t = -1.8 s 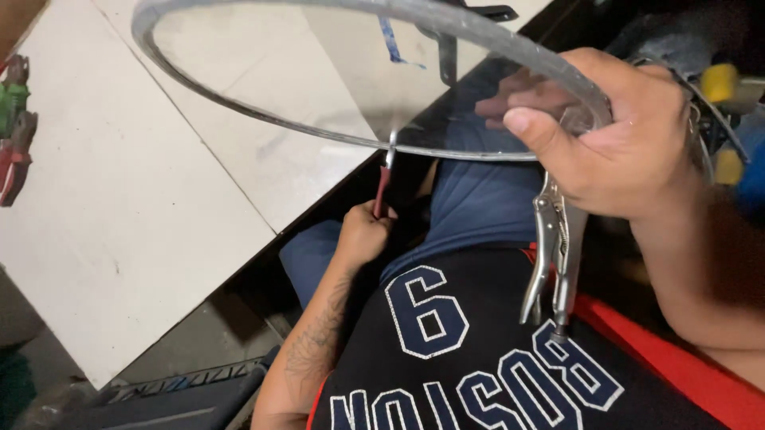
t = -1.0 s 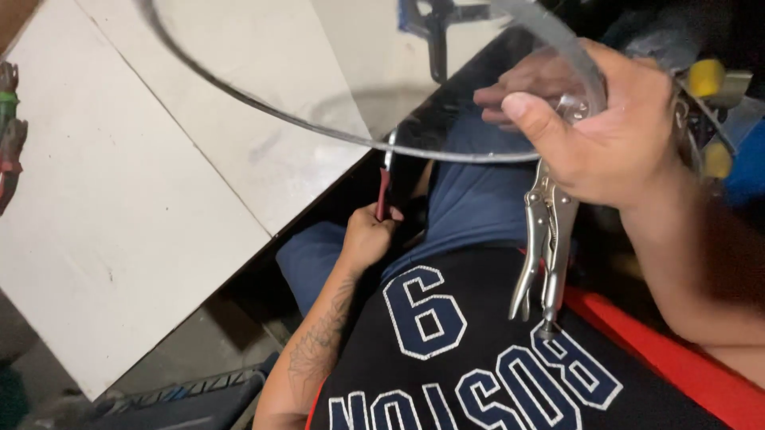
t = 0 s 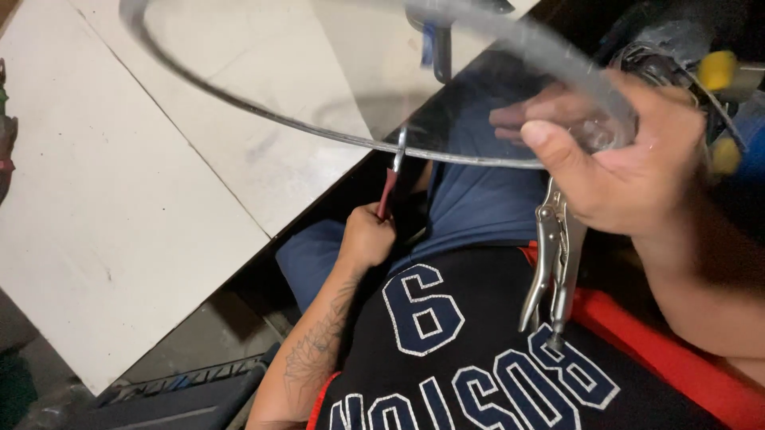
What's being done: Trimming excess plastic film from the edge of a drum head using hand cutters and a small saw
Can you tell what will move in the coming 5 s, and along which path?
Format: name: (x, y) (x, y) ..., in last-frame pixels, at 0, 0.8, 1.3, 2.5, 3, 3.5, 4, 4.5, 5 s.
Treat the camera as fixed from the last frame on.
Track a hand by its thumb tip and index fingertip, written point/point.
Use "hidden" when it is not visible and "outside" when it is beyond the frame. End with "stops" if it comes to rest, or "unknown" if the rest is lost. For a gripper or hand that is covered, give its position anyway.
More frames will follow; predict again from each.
clear drum head with metal rim: (377, 66) (400, 57) (400, 53) (360, 77) (360, 81) (376, 78) (383, 64) (383, 85) (382, 95)
red-handled pliers: (391, 183) (397, 184) (406, 188) (388, 187) (390, 186) (381, 185) (383, 185) (383, 185) (399, 190)
silver locking pliers: (557, 251) (559, 257) (563, 255) (525, 233) (522, 230) (528, 233) (519, 215) (518, 235) (525, 237)
left hand: (388, 220)/(387, 228) (392, 223)/(395, 228) (407, 230)/(415, 225) (389, 226)/(394, 226) (395, 222)/(395, 218) (383, 226)/(387, 221) (384, 227)/(390, 219) (386, 225)/(390, 227) (404, 226)/(409, 223)
right hand: (524, 116)/(522, 111) (538, 130)/(536, 121) (540, 120)/(537, 115) (515, 113)/(516, 111) (522, 125)/(525, 128) (516, 131)/(520, 73) (522, 83)/(529, 87) (519, 112)/(532, 100) (522, 113)/(532, 106)

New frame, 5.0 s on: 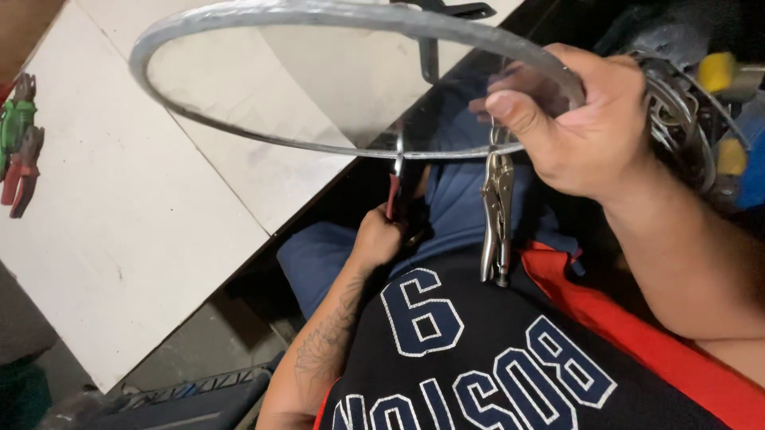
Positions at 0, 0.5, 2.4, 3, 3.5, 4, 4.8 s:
clear drum head with metal rim: (356, 81) (345, 120) (359, 208) (353, 154) (342, 139) (337, 136) (336, 101)
red-handled pliers: (394, 189) (393, 190) (387, 204) (374, 193) (375, 187) (381, 186) (376, 180)
silver locking pliers: (497, 213) (499, 232) (461, 201) (455, 212) (448, 203) (442, 200) (433, 199)
left hand: (400, 224)/(405, 221) (397, 223)/(402, 223) (401, 227)/(398, 234) (378, 219)/(383, 210) (382, 221)/(388, 215) (385, 217)/(392, 207) (384, 218)/(391, 215)
right hand: (486, 93)/(497, 87) (466, 135)/(470, 117) (484, 194)/(488, 178) (470, 154)/(476, 139) (462, 142)/(475, 137) (455, 139)/(472, 134) (461, 124)/(472, 114)

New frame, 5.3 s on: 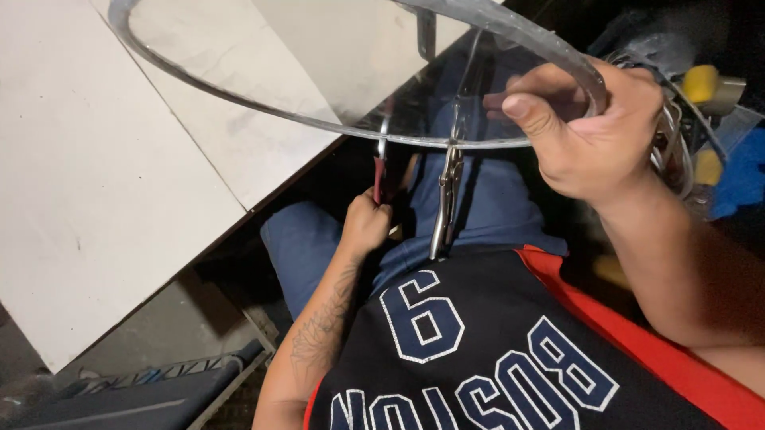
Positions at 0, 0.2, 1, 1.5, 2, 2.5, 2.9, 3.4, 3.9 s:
clear drum head with metal rim: (356, 60) (357, 60) (348, 96) (352, 72) (347, 88) (312, 160) (317, 114) (320, 104) (325, 105)
red-handled pliers: (380, 171) (381, 171) (381, 171) (392, 175) (389, 177) (370, 192) (375, 180) stops
silver locking pliers: (448, 193) (449, 192) (448, 194) (447, 193) (448, 191) (433, 204) (421, 194) stops
left hand: (382, 211)/(388, 206) (384, 211)/(388, 205) (388, 211)/(392, 205) (397, 213)/(399, 208) (391, 212)/(399, 208) (370, 212)/(370, 217) (381, 208)/(382, 209) (386, 215)/(393, 209) (389, 219)/(391, 216)
right hand: (502, 90)/(517, 91) (500, 93)/(515, 93) (491, 126)/(494, 123) (493, 106)/(509, 94) (488, 127)/(504, 113) (451, 163)/(445, 134) (468, 123)/(471, 124) (467, 117)/(481, 110) (479, 119)/(484, 118)

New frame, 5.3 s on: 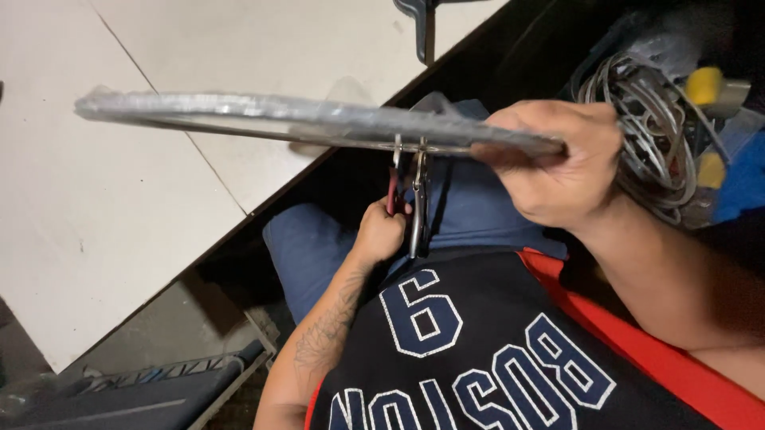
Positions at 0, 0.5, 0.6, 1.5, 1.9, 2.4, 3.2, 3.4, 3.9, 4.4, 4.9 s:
clear drum head with metal rim: (320, 124) (79, 258) (6, 276) (123, 174) (176, 186) (174, 176) (168, 161) (168, 161) (173, 157) (189, 123) (267, 106)
red-handled pliers: (394, 186) (239, 235) (217, 245) (166, 223) (157, 224) (133, 231) (114, 226) (115, 226) (116, 228) (128, 225) (128, 225)
silver locking pliers: (420, 198) (295, 160) (220, 116) (103, 21) (156, 31) (167, 33) (190, 51) (187, 53) (196, 46) (175, 39) hidden
left hand: (398, 219)/(408, 215) (273, 262)/(273, 260) (250, 272)/(253, 269) (148, 240)/(134, 238) (132, 244)/(100, 218) (14, 284)/(51, 252) (3, 295)/(24, 256) (11, 295)/(28, 257) (14, 298)/(32, 259) (146, 283)/(144, 268) (271, 262)/(267, 258)
right hand: (468, 139)/(480, 137) (323, 200)/(310, 166) (264, 236)/(243, 177) (223, 187)/(199, 159) (280, 216)/(260, 218) (294, 217)/(282, 219) (327, 214)/(300, 203) (320, 220)/(298, 202) (330, 222)/(303, 202) (321, 130)/(307, 78) (380, 53)/(373, 65)

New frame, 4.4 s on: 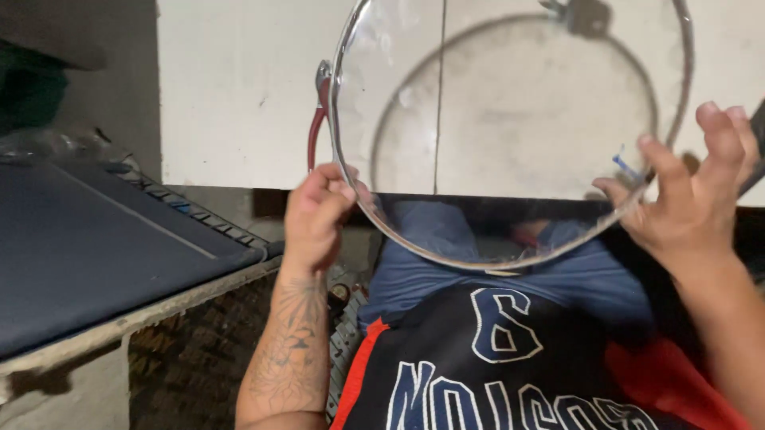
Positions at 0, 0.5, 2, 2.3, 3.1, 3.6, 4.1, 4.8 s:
clear drum head with metal rim: (510, 96) (547, 111) (566, 97) (577, 84) (564, 80) (570, 83) (567, 95) (582, 95)
silver locking pliers: (558, 10) hidden outside outside outside outside outside outside
left hand: (353, 193)/(355, 177) (425, 233)/(424, 227) (428, 214)/(431, 201) (324, 143)/(314, 130) (378, 148)/(366, 131) (347, 155)/(334, 142) (411, 146)/(412, 124) (633, 50)/(579, 53)
right hand: (600, 181)/(648, 139) (702, 152)/(670, 148) (649, 193)/(627, 198) (699, 148)/(689, 152) (701, 153)/(657, 153) (694, 160)/(666, 158) (740, 157)/(691, 145) (690, 145)/(646, 165)

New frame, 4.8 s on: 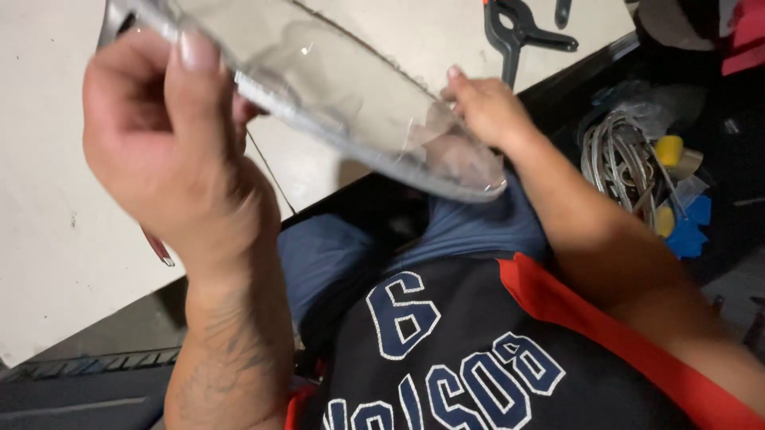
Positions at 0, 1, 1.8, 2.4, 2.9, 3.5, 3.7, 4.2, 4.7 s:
clear drum head with metal rim: (317, 78) (268, 112) (291, 138) (297, 150) (303, 149) (313, 139) (315, 135) (320, 136) (294, 167)
red-handled pliers: (155, 245) (155, 245) (155, 245) (155, 245) (122, 202) (99, 313) (71, 336) (85, 397) (238, 419)
silver locking pliers: (114, 24) (81, 34) (185, 32) (179, 57) (185, 53) (212, 65) (199, 75) (159, 105) (170, 236)
left hand: (197, 43)/(192, 60) (188, 162)/(163, 148) (156, 200)/(153, 178) (155, 216)/(108, 212) (168, 222)/(137, 214) (195, 278)/(202, 273) (204, 276)/(210, 273) (224, 289)/(230, 288) (316, 324)/(314, 343)
right hand: (453, 71)/(443, 101) (428, 129)/(422, 120) (416, 177)/(418, 170) (416, 181)/(419, 167) (413, 190)/(411, 179) (415, 186)/(414, 182) (416, 178)/(414, 177) (431, 89)/(441, 95) (342, 43)/(373, 55)

